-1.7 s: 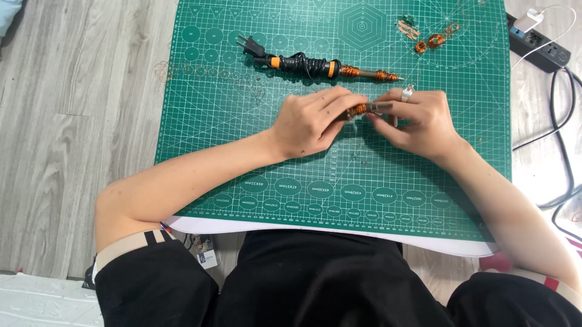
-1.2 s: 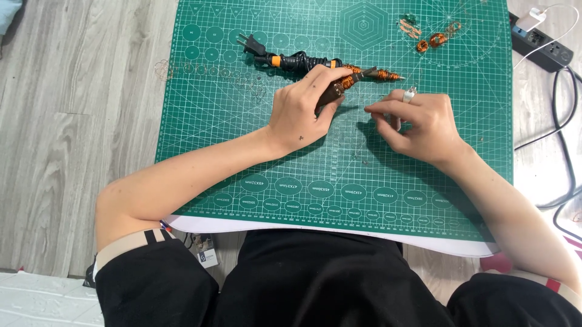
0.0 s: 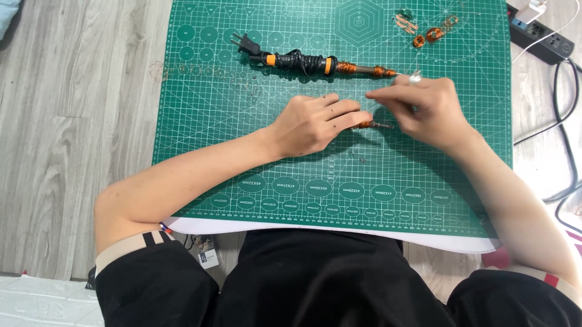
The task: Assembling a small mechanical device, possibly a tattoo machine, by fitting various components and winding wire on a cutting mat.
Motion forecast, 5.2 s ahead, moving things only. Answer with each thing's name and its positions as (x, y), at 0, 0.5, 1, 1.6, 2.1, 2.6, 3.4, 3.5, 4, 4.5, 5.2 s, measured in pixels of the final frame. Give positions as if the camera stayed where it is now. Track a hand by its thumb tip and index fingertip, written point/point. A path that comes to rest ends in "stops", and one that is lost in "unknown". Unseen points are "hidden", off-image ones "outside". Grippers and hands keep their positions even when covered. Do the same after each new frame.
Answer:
brown-handled tool with copper coil: (353, 124) (337, 100) (344, 110) (354, 127) (348, 122) (339, 107) (325, 84) (324, 84) (339, 107) (341, 112) (340, 104)
thin wire strand: hidden hidden hidden hidden hidden hidden (385, 80) (388, 80) (391, 73) (401, 69) (406, 75)
left hand: (352, 117)/(367, 114) (343, 103)/(359, 88) (341, 109)/(362, 98) (349, 119)/(371, 118) (350, 120)/(368, 111) (349, 111)/(360, 96) (339, 91)/(340, 65) (339, 90)/(340, 65) (350, 116)/(358, 96) (351, 119)/(362, 102) (350, 114)/(359, 94)
right hand: (383, 96)/(372, 99) (367, 102)/(361, 107) (369, 108)/(368, 112) (372, 109)/(372, 108) (370, 110)/(367, 104) (378, 100)/(370, 98) (384, 93)/(387, 79) (387, 86)/(389, 80) (391, 74)/(396, 76) (399, 75)/(402, 57) (406, 78)/(406, 75)

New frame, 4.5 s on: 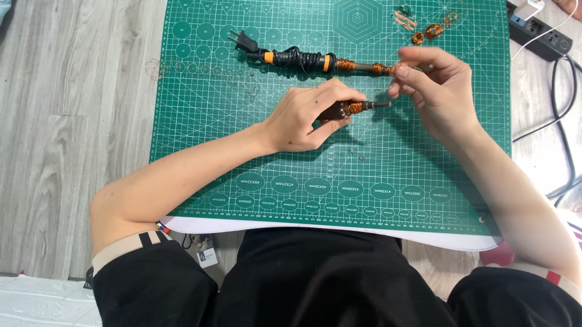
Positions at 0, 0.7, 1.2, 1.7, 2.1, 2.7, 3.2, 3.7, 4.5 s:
brown-handled tool with copper coil: (340, 110) (339, 101) (330, 88) (328, 87) (335, 96) (335, 95) (337, 95) (337, 96) (330, 92)
thin wire strand: (400, 66) (406, 72) (396, 87) (393, 77) (384, 77) (389, 79) (410, 68) (423, 66) hidden
left hand: (350, 117)/(361, 99) (349, 112)/(359, 92) (341, 97)/(347, 72) (341, 95)/(346, 70) (341, 103)/(352, 82) (342, 103)/(351, 82) (343, 105)/(352, 84) (345, 107)/(354, 85) (346, 105)/(354, 79)
right hand: (399, 72)/(401, 54) (406, 75)/(405, 72) (398, 93)/(392, 93) (394, 74)/(393, 78) (391, 77)/(389, 79) (391, 75)/(393, 76) (413, 73)/(414, 65) (427, 62)/(431, 65) (425, 105)/(428, 112)

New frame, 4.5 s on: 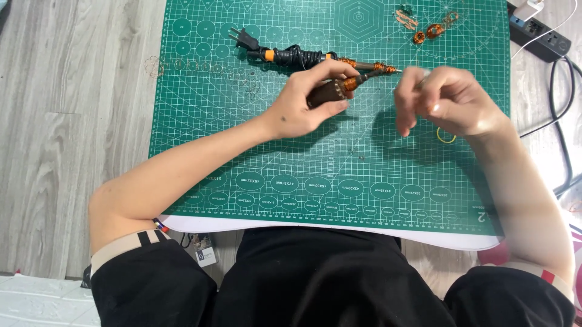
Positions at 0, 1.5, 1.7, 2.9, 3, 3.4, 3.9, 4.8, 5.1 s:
brown-handled tool with copper coil: (332, 91) (319, 68) (316, 64) (327, 81) (331, 85) (332, 87) (342, 105) (351, 124) (342, 117)
left hand: (347, 104)/(356, 78) (333, 72)/(339, 46) (328, 69)/(333, 40) (342, 91)/(351, 65) (346, 97)/(355, 72) (348, 98)/(356, 72) (350, 109)/(363, 89) (354, 125)/(374, 112) (353, 129)/(366, 109)
right hand: (427, 105)/(431, 112) (408, 70)/(405, 68) (423, 59)/(436, 50) (392, 93)/(385, 72) (367, 101)/(374, 74) (375, 100)/(363, 94) (373, 110)/(365, 110) (375, 102)/(377, 101) (371, 105)/(369, 106)

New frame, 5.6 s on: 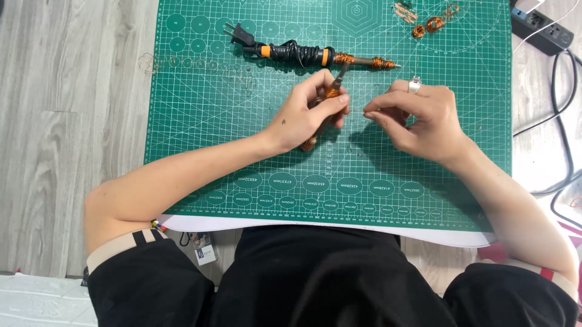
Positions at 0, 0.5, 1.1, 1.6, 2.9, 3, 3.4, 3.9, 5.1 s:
brown-handled tool with copper coil: (325, 107) (314, 106) stops
thin wire strand: hidden (363, 107) (371, 94) (358, 107) (362, 113) (361, 115) (358, 118) (359, 108) (357, 103)
left hand: (345, 97)/(346, 98) (352, 100)/(343, 93) (350, 100)/(334, 97) (356, 115)/(338, 94) (351, 110)/(341, 93) (353, 111)/(341, 94) (354, 111)/(342, 96) (351, 107)/(342, 95) (347, 105)/(337, 94)
right hand: (370, 110)/(368, 114) (369, 107)/(367, 107) (376, 95)/(380, 91) (367, 107)/(365, 97) (373, 123)/(369, 115) (372, 125)/(366, 118) (361, 121)/(358, 119) (369, 111)/(363, 103) (360, 107)/(362, 91)

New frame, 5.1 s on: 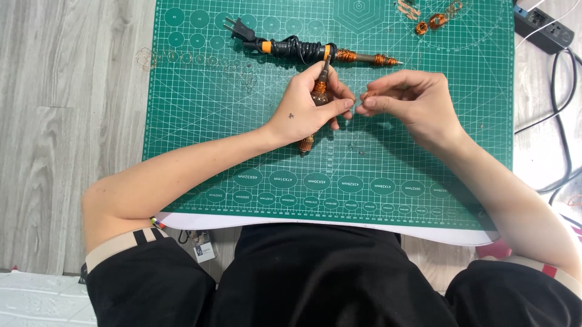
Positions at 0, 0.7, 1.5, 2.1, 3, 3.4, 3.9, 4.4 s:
thin wire strand: (359, 100) (362, 101) (359, 101) (361, 92) (364, 98) (368, 95) (372, 92) (380, 84)
left hand: (350, 102)/(340, 91) (351, 109)/(342, 95) (352, 113)/(342, 97) (347, 101)/(332, 91) (341, 93)/(329, 88) stops
right hand: (362, 104)/(365, 88) (362, 104)/(372, 89) (359, 103)/(371, 92) (367, 97)/(375, 88) (367, 101)/(372, 93) (373, 99)/(376, 86) (399, 90)/(381, 76) (389, 87)/(394, 77)

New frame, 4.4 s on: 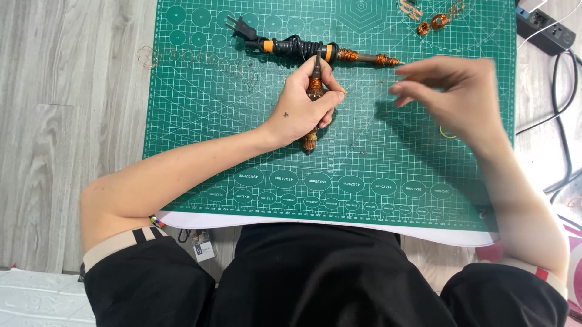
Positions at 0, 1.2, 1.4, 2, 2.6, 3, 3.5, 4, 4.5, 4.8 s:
brown-handled tool with copper coil: (314, 100) (313, 100) (313, 99) (314, 98) (318, 136) (322, 129) (334, 121) (344, 128) (358, 129) (360, 143)
thin wire strand: (382, 84) (419, 70) (419, 69) hidden hidden hidden hidden hidden hidden hidden
left hand: (343, 92)/(330, 88) (339, 92)/(323, 86) (340, 91)/(323, 86) (340, 91)/(326, 86) (349, 127)/(332, 133) (342, 125)/(346, 115) (353, 117)/(365, 82) (355, 134)/(369, 112) (357, 124)/(378, 122) (360, 137)/(376, 136)
right hand: (391, 87)/(396, 78) (502, 44)/(503, 35) (513, 46)/(505, 52) (486, 38)/(469, 25) (388, 96)/(369, 102) (395, 88)/(378, 100) (395, 98)/(368, 111) (387, 128)/(367, 128) (401, 110)/(375, 115) (399, 106)/(379, 122)

